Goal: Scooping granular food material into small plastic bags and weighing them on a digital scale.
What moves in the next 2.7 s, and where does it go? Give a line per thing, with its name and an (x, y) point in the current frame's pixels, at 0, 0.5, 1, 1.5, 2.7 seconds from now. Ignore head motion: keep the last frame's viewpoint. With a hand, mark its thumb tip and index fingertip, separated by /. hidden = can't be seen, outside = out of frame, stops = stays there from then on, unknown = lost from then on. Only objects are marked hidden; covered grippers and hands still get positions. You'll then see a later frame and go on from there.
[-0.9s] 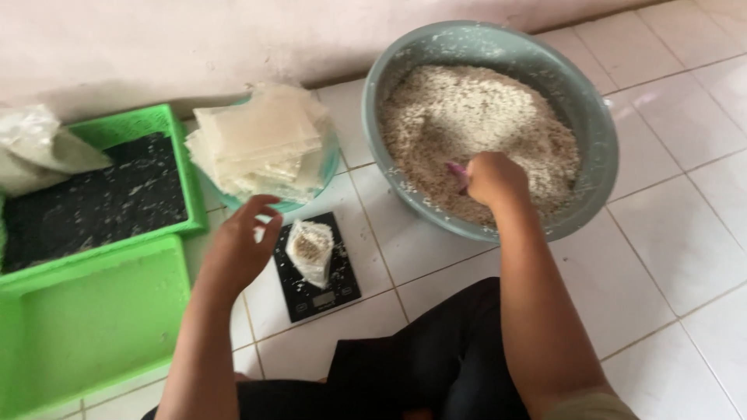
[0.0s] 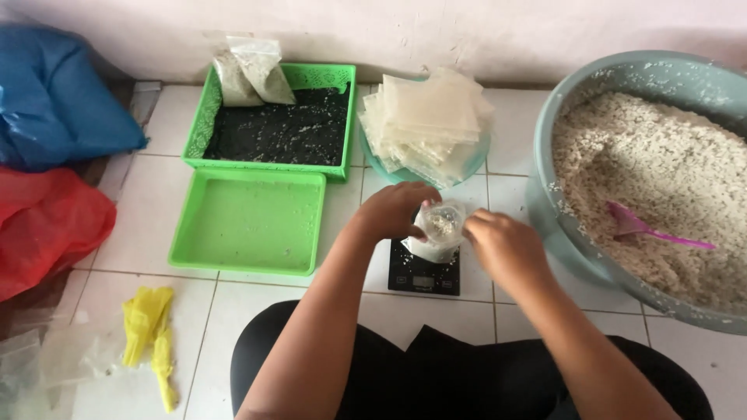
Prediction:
left hand: (422, 241)/(439, 203) (427, 230)/(438, 208) (434, 227)/(431, 213) (432, 222)/(429, 213) (436, 236)/(435, 214)
right hand: (471, 237)/(466, 236) (452, 256)/(468, 206) (455, 234)/(455, 227) (459, 228)/(458, 226) (477, 236)/(479, 232)

